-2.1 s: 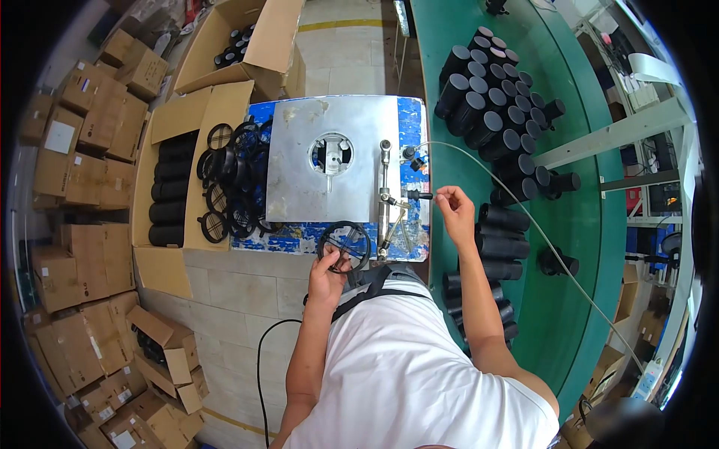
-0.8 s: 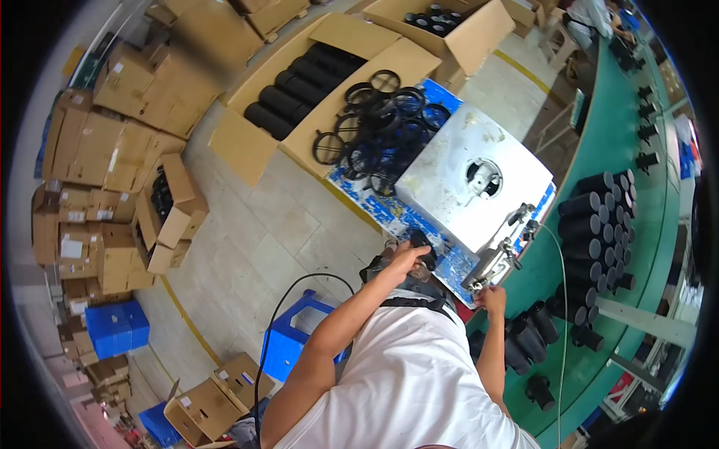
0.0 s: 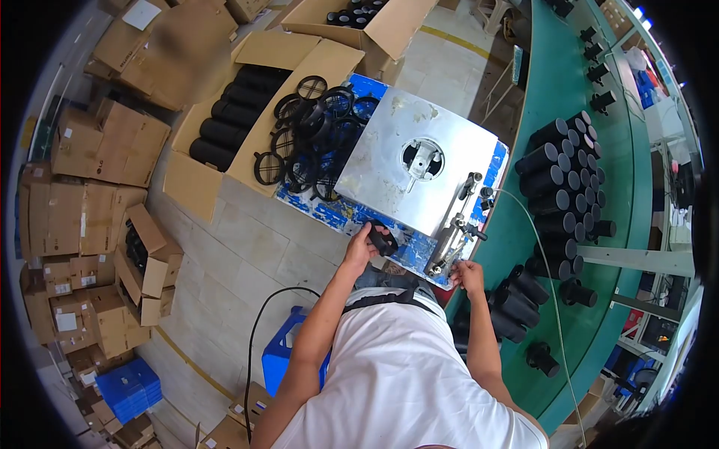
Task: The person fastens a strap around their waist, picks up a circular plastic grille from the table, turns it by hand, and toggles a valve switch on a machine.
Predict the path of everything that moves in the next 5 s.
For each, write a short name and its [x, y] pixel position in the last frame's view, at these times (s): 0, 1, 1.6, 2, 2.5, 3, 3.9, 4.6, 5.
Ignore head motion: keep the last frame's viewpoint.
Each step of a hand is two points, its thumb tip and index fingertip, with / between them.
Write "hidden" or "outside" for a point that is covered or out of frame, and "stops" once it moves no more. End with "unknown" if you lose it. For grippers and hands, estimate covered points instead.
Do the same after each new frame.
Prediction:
left hand: [367, 223]/[382, 228] [345, 228]/[383, 235] [346, 231]/[385, 238] [345, 230]/[386, 236] [345, 230]/[381, 232] [356, 236]/[378, 235] [376, 242]/[382, 243] [386, 244]/[386, 249] [372, 237]/[385, 244]

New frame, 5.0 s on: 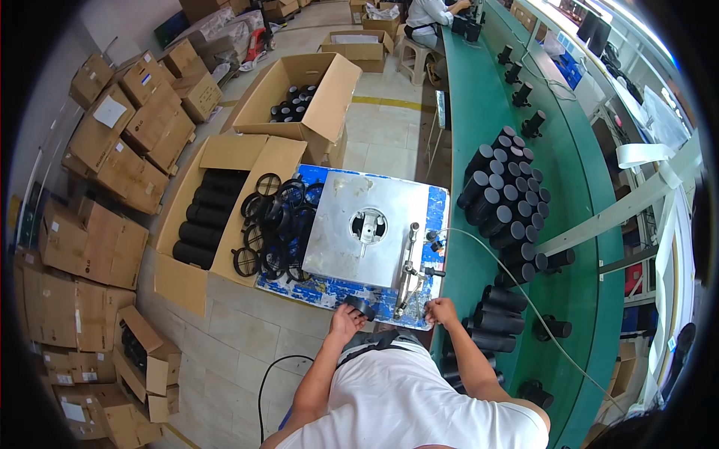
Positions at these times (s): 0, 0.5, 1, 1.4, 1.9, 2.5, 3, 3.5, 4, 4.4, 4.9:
black circular plastic grille: [359, 306] [358, 309] [363, 315] [360, 311] [362, 310] [359, 314] [360, 314] [359, 311] [360, 312] [363, 322] [349, 324]
left hand: [345, 302]/[358, 305] [360, 314]/[363, 306] [361, 314]/[366, 307] [364, 318]/[367, 305] [363, 311]/[369, 307] [356, 304]/[365, 317] [360, 312]/[365, 315] [359, 310]/[360, 311] [364, 312]/[355, 307] [369, 318]/[371, 304] [347, 311]/[368, 301]

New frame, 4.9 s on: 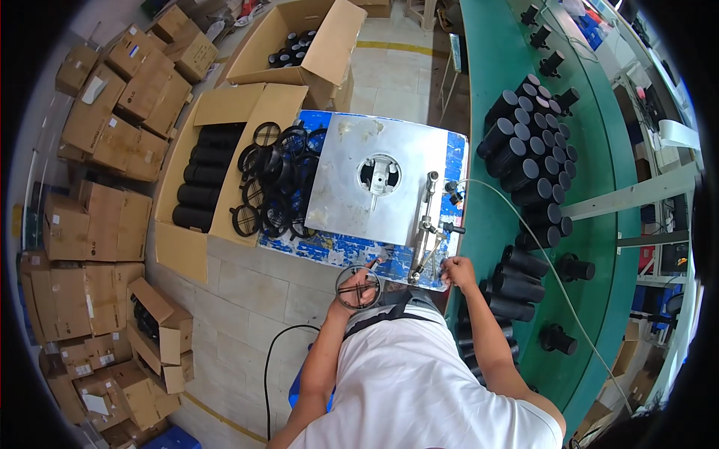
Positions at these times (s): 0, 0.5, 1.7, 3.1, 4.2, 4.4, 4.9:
black circular plastic grille: [358, 287] [373, 285] stops
left hand: [355, 274]/[379, 261] [377, 277]/[385, 269] [352, 266]/[360, 264] [359, 269]/[361, 267] stops
right hand: [446, 262]/[443, 267] [447, 262]/[443, 268] [447, 262]/[443, 268] [457, 220]/[453, 223] stops

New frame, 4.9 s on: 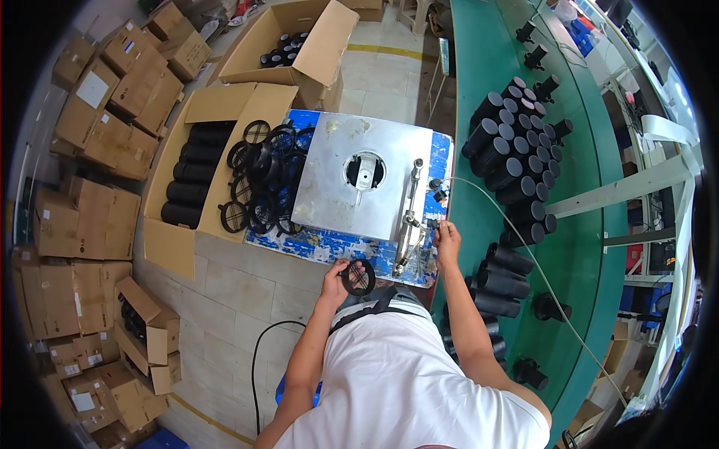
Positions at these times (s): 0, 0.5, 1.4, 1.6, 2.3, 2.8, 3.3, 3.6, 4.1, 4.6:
black circular plastic grille: [358, 277] [356, 279] [355, 277] [356, 277] [343, 273] [405, 250] [475, 242] [465, 236] [469, 230] [463, 236]
left hand: [344, 265]/[347, 262] [343, 266]/[345, 263] [342, 265]/[343, 262] [343, 265]/[345, 262] [324, 266]/[327, 261] [401, 244]/[410, 218] [289, 370]/[263, 360] [329, 379]/[271, 361] [315, 383]/[258, 348] [337, 338]/[308, 301]
right hand: [442, 221]/[438, 224] [449, 223]/[441, 228] [466, 199]/[446, 201] [465, 200]/[447, 202] [471, 224]/[464, 222] [422, 228]/[412, 218] [494, 222]/[479, 223] [484, 219]/[472, 221] [486, 219]/[478, 227] [479, 229]/[471, 238]

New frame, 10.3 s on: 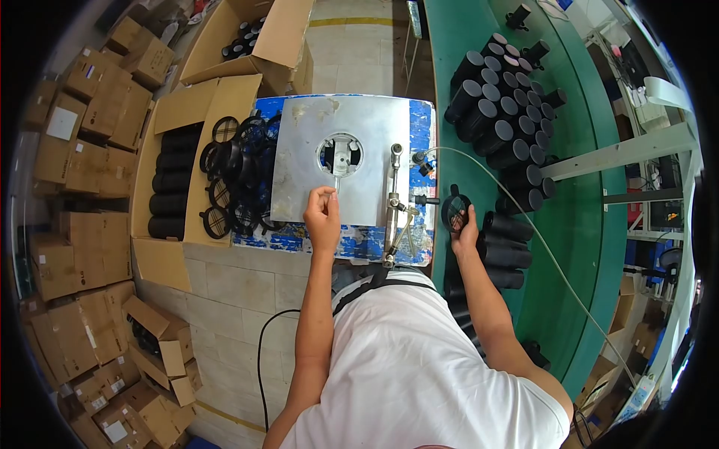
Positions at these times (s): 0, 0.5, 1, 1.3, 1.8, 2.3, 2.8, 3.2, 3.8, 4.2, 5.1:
left hand: [334, 194]/[335, 195] [330, 195]/[330, 210] [334, 196]/[334, 187] [339, 197]/[341, 194] [334, 196]/[336, 192] [326, 199]/[328, 194] [324, 199]/[320, 192] [322, 201]/[319, 192] [330, 203]/[330, 194] [345, 217]/[339, 200] [306, 226]/[287, 207]

